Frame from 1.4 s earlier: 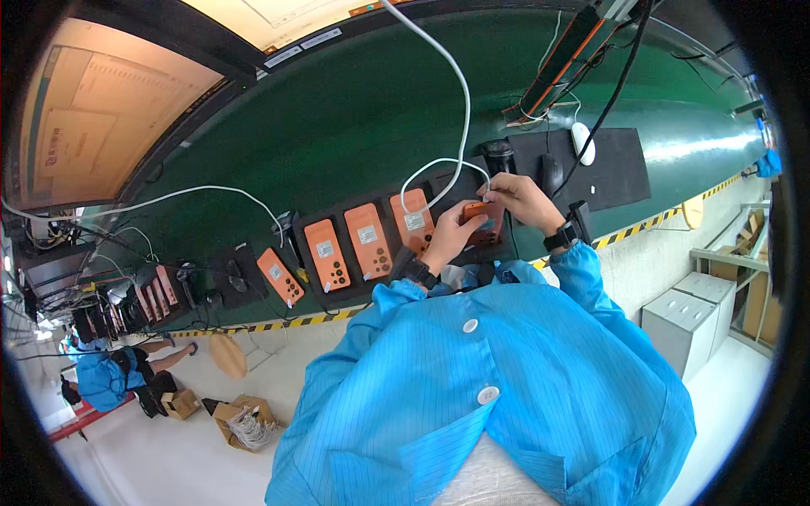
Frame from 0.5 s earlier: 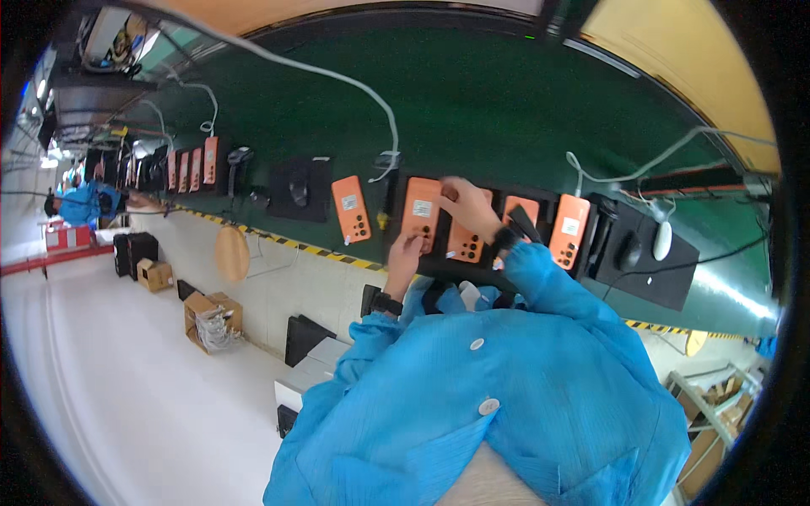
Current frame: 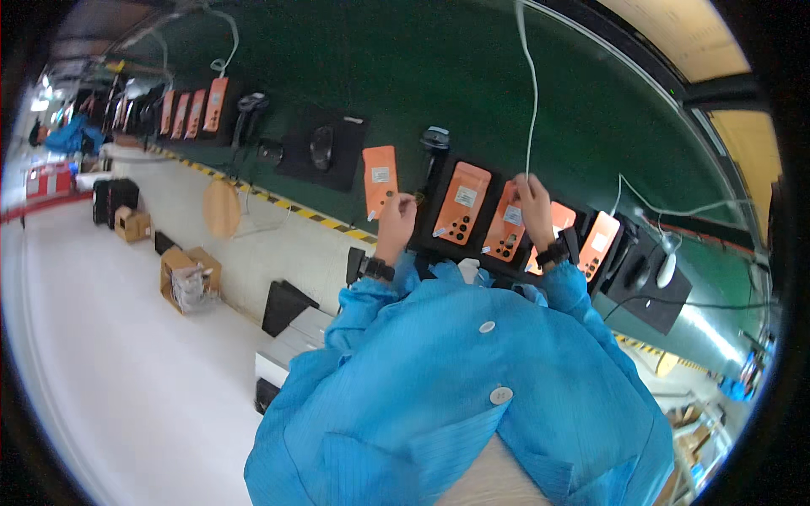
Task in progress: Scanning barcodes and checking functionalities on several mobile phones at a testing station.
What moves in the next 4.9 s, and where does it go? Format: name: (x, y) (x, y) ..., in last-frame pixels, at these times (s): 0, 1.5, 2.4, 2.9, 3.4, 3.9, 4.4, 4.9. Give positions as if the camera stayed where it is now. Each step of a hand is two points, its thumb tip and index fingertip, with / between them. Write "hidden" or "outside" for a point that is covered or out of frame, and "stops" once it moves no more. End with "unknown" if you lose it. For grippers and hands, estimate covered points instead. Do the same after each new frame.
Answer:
orange smartphone: (462, 202) (462, 202) (462, 202) (457, 206) (460, 216) (461, 226) (464, 204) (462, 190)
white USB cable: (534, 82) (425, 83) (432, 21) (400, 18) (509, 44) (565, 115) (533, 48) (507, 79)
black barcode scanner: (433, 152) (435, 205) (418, 167) stops
left hand: (414, 205)/(412, 200) (445, 216)/(436, 228) (443, 215)/(434, 185) (442, 208)/(423, 179) (468, 205)/(467, 186) (464, 214)/(463, 197) (413, 249)/(404, 237) (355, 330)/(357, 332)
right hand: (518, 177)/(510, 185) (472, 194)/(484, 172) (479, 206)/(478, 210) (455, 199)/(451, 202) (504, 200)/(502, 195) (474, 202)/(474, 197) (489, 183)/(490, 167) (333, 279)/(331, 267)

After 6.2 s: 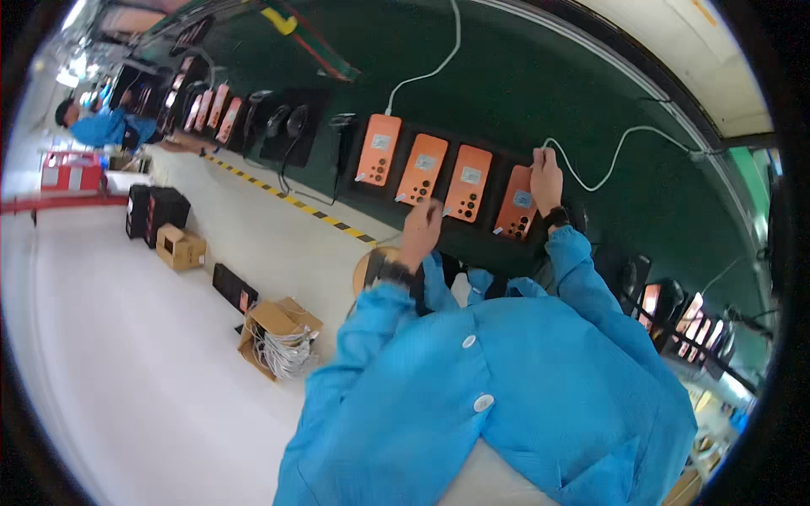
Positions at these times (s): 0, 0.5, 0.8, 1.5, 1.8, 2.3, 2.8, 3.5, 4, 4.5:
orange smartphone: (467, 182) (467, 182) (467, 182) (467, 182) (467, 182) (467, 182) (470, 184) (464, 195) (461, 197) (484, 169)
white USB cable: (616, 154) (615, 149) (615, 149) (615, 149) (615, 149) (615, 149) (619, 146) (590, 129) (594, 134) (601, 127)
black barcode scanner: hidden (578, 233) (563, 215) (487, 196) (536, 186) (578, 211) stops
left hand: (440, 221)/(439, 216) (483, 186)/(481, 142) (481, 186)/(479, 143) (471, 178)/(471, 142) (473, 174)/(472, 145) (469, 171)/(467, 156) (475, 160)/(469, 153) (473, 196)/(472, 183) (463, 201)/(463, 178) (396, 182)/(398, 176)
right hand: (539, 153)/(539, 159) (571, 237)/(585, 248) (553, 229)/(572, 234) (481, 210)/(500, 204) (528, 201)/(548, 200) (569, 217)/(582, 223) (528, 193)/(527, 191) (476, 174)/(475, 174) (476, 184)/(479, 179) (503, 154)/(507, 141)

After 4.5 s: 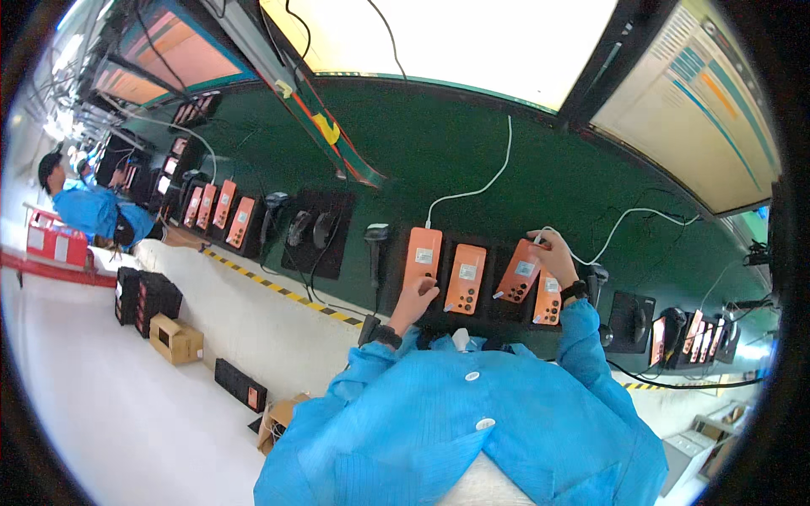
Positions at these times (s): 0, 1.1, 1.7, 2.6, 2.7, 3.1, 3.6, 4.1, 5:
orange smartphone: (421, 261) (423, 282) (425, 271) stops
white USB cable: (491, 183) (506, 200) (541, 189) (532, 198) (527, 196) (534, 198) (551, 202) (537, 195) (552, 210)
black barcode scanner: (376, 249) (381, 245) (413, 281) (462, 287) (461, 287) (392, 236) (384, 230) stops
left hand: (437, 289)/(436, 281) (395, 254)/(379, 244) (415, 298)/(412, 294) (465, 299)/(457, 307) (468, 301)/(461, 306) (404, 248)/(393, 247) (396, 238)/(382, 234) (466, 278)/(466, 258) (473, 289)/(478, 278)
right hand: (533, 251)/(533, 237) (433, 238)/(439, 240) (480, 268)/(497, 249) (486, 261)/(493, 248) (482, 264)/(493, 252) (461, 286)/(478, 272) (472, 264)/(483, 262) (485, 284)/(489, 278) (482, 276)/(480, 273)

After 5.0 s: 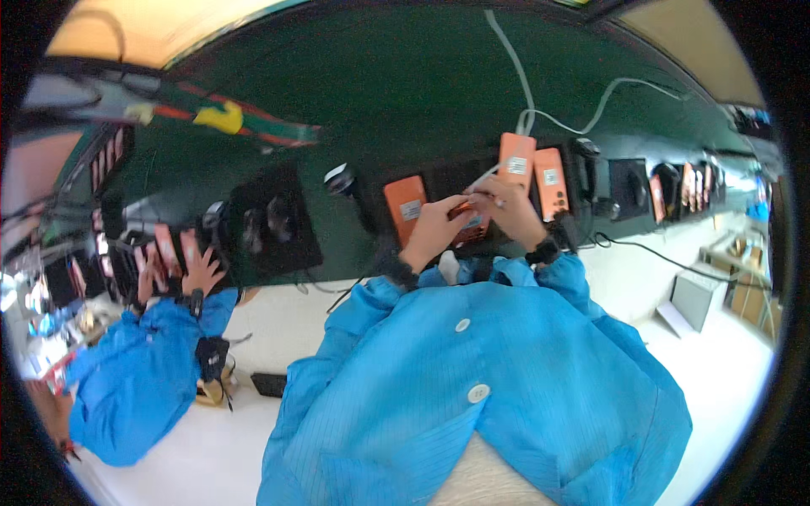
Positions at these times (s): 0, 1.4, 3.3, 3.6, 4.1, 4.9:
orange smartphone: hidden hidden (700, 180) (700, 180) (701, 179) (715, 191)
orange smartphone: (470, 221) (463, 190) stops
white USB cable: hidden hidden (731, 140) (731, 140) (731, 140) (745, 157)
white USB cable: (528, 101) (511, 67) stops
left hand: (471, 216)/(469, 200) (466, 226)/(464, 221) (656, 218)/(660, 208) (657, 219)/(660, 211) (658, 215)/(660, 208) (686, 193)/(683, 187)
right hand: (475, 198)/(471, 195) (506, 259)/(505, 246) (646, 284)/(642, 288) (694, 213)/(692, 210) (691, 160)/(697, 155) (699, 173)/(697, 172)

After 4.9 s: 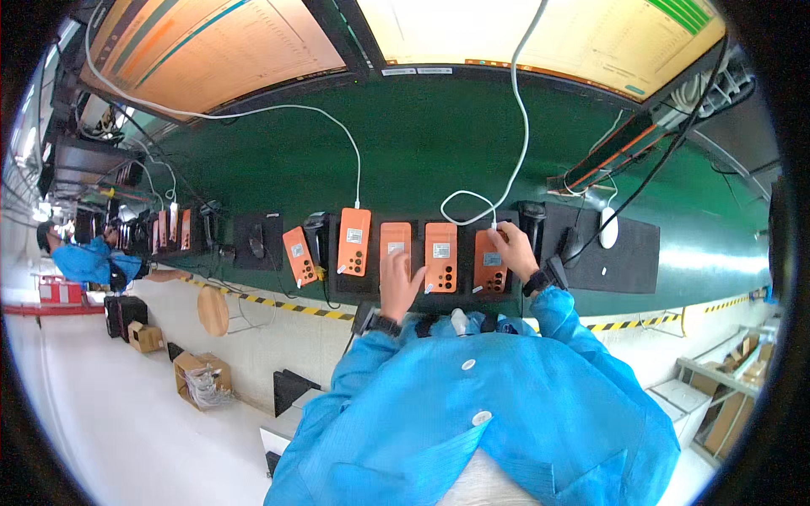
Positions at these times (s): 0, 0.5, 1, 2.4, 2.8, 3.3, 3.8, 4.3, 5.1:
white USB cable: (524, 126) (518, 194) (512, 131) (518, 192) (518, 192) (518, 192) (518, 192) (518, 192) (497, 159)
black barcode scanner: (533, 223) (533, 223) (533, 223) (544, 226) (467, 251) (457, 258) (474, 255) (531, 221) (528, 233)
left hand: (424, 269)/(407, 258) (449, 249)/(437, 212) (445, 252)/(432, 214) (449, 253)/(437, 214) (445, 243)/(435, 207) (441, 248)/(432, 215) (447, 248)/(434, 214) (446, 265)/(430, 255) (454, 260)/(454, 247)
right hand: (492, 232)/(496, 232) (500, 237)/(502, 236) (489, 233)/(496, 236) (534, 241)/(551, 237) (468, 272)/(481, 259) (460, 283)/(471, 266) (466, 272)/(481, 262) (526, 234)/(539, 232) (464, 241)/(465, 233)

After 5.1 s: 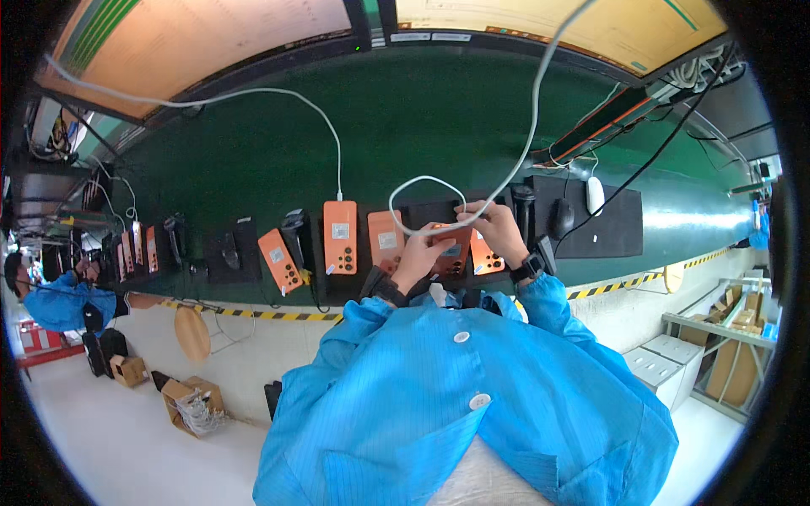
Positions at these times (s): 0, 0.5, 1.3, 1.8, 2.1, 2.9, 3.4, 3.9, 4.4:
orange smartphone: (340, 237) (340, 237) (344, 237) (341, 254) stops
orange smartphone: (448, 247) (451, 252) (441, 213) stops
white USB cable: (533, 126) (524, 144) (513, 94) stops
white USB cable: (234, 92) (234, 92) (284, 83) (293, 109) (285, 145) (268, 136) (221, 141) stops
black barcode scanner: (296, 235) (296, 235) (296, 235) (295, 231) (280, 252) (362, 265) (370, 264) (376, 264) (360, 256)
left hand: (453, 242)/(450, 228) (455, 246)/(452, 236) (332, 282)/(332, 280) (311, 239)/(301, 239) (307, 260)/(297, 255) (382, 274)/(378, 286) (391, 265)/(386, 279) (396, 268)/(391, 280) (379, 259)/(374, 268)
right hand: (464, 219)/(463, 212) (458, 228)/(453, 222) (348, 204)/(356, 203) (336, 213)/(342, 211) (371, 212)/(375, 202) (396, 228)/(394, 198) (398, 220)/(398, 208) (399, 220)/(398, 209) (396, 235)/(400, 214)

